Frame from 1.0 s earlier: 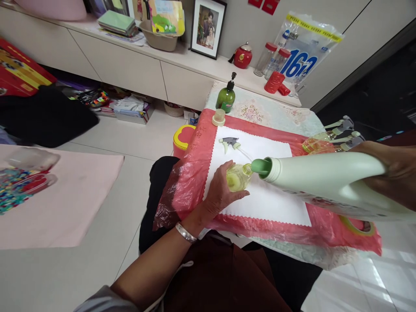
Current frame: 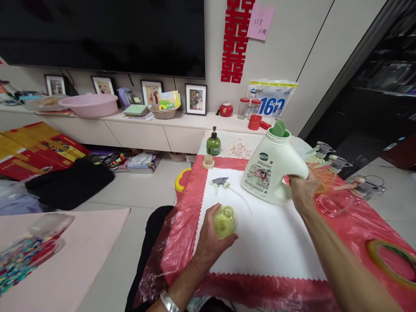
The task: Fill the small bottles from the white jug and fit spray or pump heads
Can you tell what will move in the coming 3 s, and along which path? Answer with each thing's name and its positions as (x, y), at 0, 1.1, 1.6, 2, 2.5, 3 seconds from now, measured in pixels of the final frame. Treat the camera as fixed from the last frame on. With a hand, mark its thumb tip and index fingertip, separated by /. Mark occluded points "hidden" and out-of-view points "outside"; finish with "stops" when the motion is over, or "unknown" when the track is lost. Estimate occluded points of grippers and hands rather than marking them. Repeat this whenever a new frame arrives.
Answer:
grey and pale green spray head: (220, 183) (218, 183) (264, 158) (264, 171) (238, 193) (231, 206)

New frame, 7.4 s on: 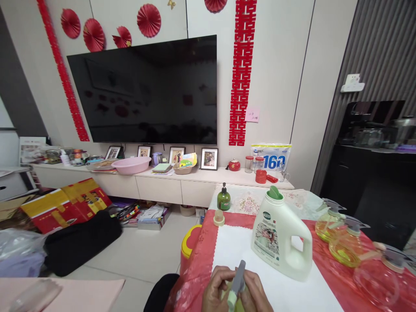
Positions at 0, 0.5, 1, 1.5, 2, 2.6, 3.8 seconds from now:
small yellow bottle: (237, 305) (240, 302) (235, 307) (240, 309) (242, 303) (283, 298) outside
grey and pale green spray head: hidden hidden (237, 279) (238, 277) (239, 272) (289, 271) outside
left hand: (235, 290)/(234, 279) (236, 292)/(235, 282) (232, 289)/(231, 285) (240, 288)/(232, 277) (233, 286)/(230, 281) (227, 288)/(219, 275) (234, 299)/(226, 289)

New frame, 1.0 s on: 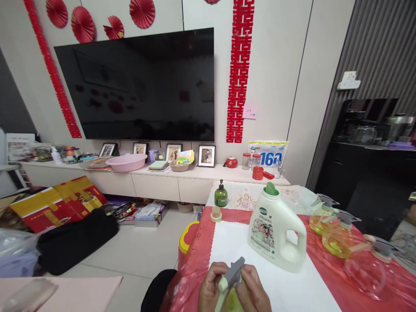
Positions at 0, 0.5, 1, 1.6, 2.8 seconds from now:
small yellow bottle: (231, 300) (235, 302) (237, 296) (277, 290) outside
grey and pale green spray head: (232, 273) (234, 272) (234, 266) (283, 265) outside
left hand: (228, 283)/(227, 279) (236, 281)/(228, 271) (229, 280)/(226, 275) (223, 281)/(216, 270) (230, 292)/(222, 282)
right hand: (237, 283)/(230, 275) (234, 283)/(230, 276) (231, 283)/(230, 275) (264, 277)/(261, 271) (413, 300)/outside

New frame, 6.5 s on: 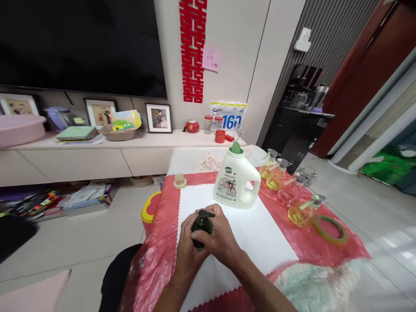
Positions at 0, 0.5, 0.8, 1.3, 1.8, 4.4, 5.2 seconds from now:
white detergent jug: (237, 179) (237, 179) (237, 179) (237, 179) (237, 179) hidden (270, 224)
black pump head: (204, 217) (203, 212) (215, 201) (243, 213) (243, 220) hidden hidden
left hand: (210, 235)/(198, 215) (211, 236)/(196, 215) (212, 236)/(197, 214) (213, 237)/(196, 214) (213, 237)/(196, 215) (217, 239)/(197, 214) (217, 240)/(198, 214)
right hand: (197, 234)/(195, 225) (197, 229)/(197, 216) (214, 215)/(210, 201) (250, 220)/(242, 214) (258, 187)/(259, 180) unknown

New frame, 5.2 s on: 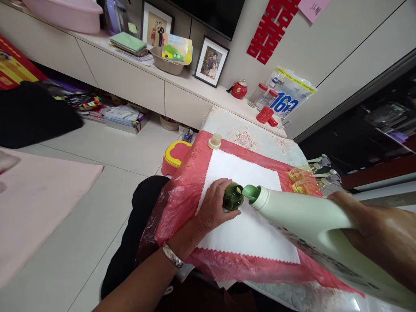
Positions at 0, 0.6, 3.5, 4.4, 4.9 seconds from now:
right hand: (349, 226)/(334, 216) (349, 222)/(332, 208) (349, 221)/(331, 208) unknown

